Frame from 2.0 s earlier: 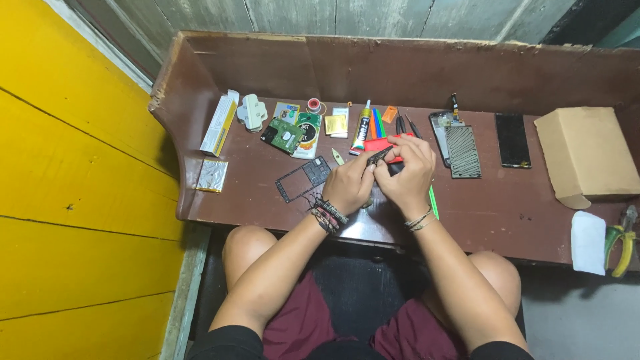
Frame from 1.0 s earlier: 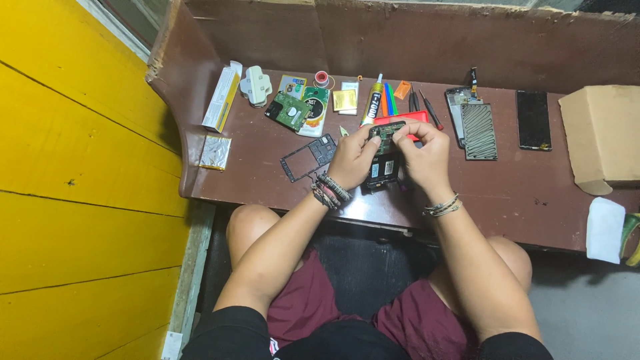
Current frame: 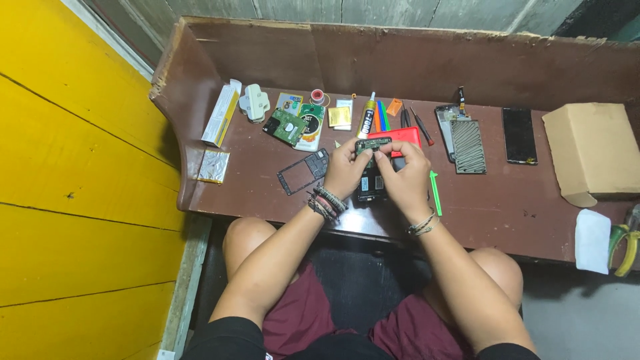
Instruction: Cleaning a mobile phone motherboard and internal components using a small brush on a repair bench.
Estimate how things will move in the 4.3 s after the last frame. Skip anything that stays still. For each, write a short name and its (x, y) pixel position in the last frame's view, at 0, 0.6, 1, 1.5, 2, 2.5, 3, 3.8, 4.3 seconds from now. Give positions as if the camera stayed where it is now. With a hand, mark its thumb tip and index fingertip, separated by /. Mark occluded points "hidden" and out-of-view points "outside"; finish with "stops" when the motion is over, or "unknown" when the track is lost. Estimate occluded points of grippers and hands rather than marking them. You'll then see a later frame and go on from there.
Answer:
opened phone with exposed motherboard: (372, 170) (377, 174) (372, 171) (378, 178) (367, 179) (349, 173) (352, 180) (329, 197) (329, 197)
tiny dark phone component: hidden hidden hidden hidden (390, 148) (388, 146) (392, 143) (383, 143) (374, 155)
left hand: (369, 151)/(373, 147) (369, 153)/(375, 149) (370, 153)/(374, 148) (370, 153)/(376, 148) (360, 147)/(364, 142) (357, 169)/(346, 157) (357, 178)/(349, 158) (360, 173)/(353, 157) (370, 160)/(373, 153)
right hand: (379, 155)/(381, 152) (379, 157)/(381, 154) (381, 154)/(382, 154) (379, 157)/(381, 154) (392, 152)/(391, 153) (390, 151)/(391, 150) (394, 150)/(395, 150) (385, 149)/(386, 148) (378, 156)/(379, 157)

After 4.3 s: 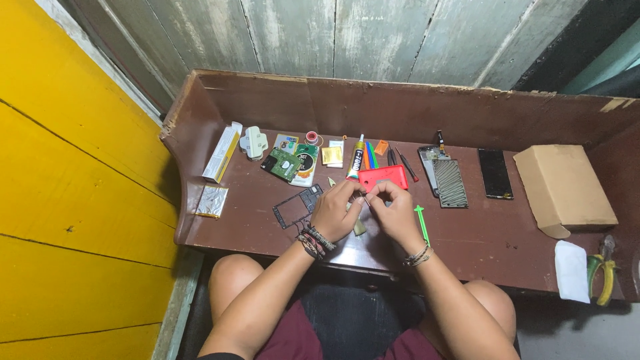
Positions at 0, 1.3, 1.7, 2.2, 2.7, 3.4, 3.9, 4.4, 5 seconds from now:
small pale green brush: (354, 217) (346, 206) (348, 203) (351, 196) (354, 185) (393, 201) (399, 198) stops
tiny dark phone component: (364, 194) (331, 181) (332, 181) (332, 176) (328, 172) (349, 194) (353, 192) stops
left hand: (361, 198)/(363, 192) (326, 180)/(334, 173) (331, 178)/(332, 172) (329, 176)/(331, 172) (326, 176)/(328, 171) (350, 195)/(350, 186) stops
right hand: (368, 196)/(369, 196) (364, 224)/(362, 211) (369, 225)/(366, 214) (373, 220)/(369, 210) (369, 216)/(366, 198) (366, 203)/(373, 196) (366, 198)/(368, 190) stops

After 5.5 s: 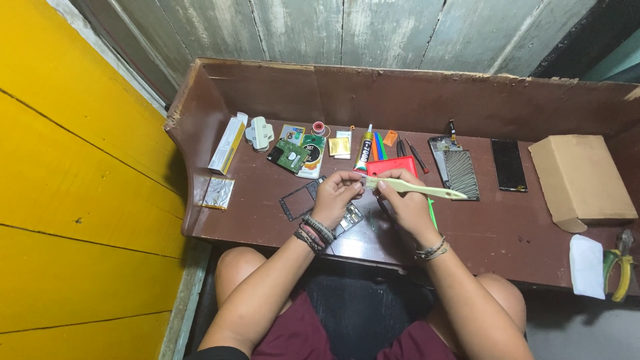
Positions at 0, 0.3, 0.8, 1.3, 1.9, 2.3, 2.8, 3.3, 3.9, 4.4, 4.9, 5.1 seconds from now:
small pale green brush: (412, 188) (413, 186) (405, 188) (412, 196) (412, 195) (409, 192) (404, 193) (411, 193) (410, 196) (401, 202) (394, 203) (399, 211)
left hand: (360, 185)/(359, 176) (361, 184)/(360, 175) (362, 185)/(360, 174) (370, 192)/(375, 184) (361, 186)/(361, 174) (360, 185)/(359, 173) (359, 185)/(358, 174) (366, 192)/(372, 182) (358, 187)/(356, 172) (358, 187)/(356, 172) (361, 192)/(361, 178) (362, 191)/(363, 178)
right hand: (377, 185)/(377, 178) (382, 183)/(381, 175) (377, 184)/(376, 178) (376, 187)/(373, 177) (379, 181)/(374, 169) (373, 185)/(367, 177) (373, 190)/(369, 182) (371, 195)/(371, 192) (378, 186)/(373, 183) (370, 193)/(365, 187) (368, 198)/(365, 194) (372, 195)/(367, 188)

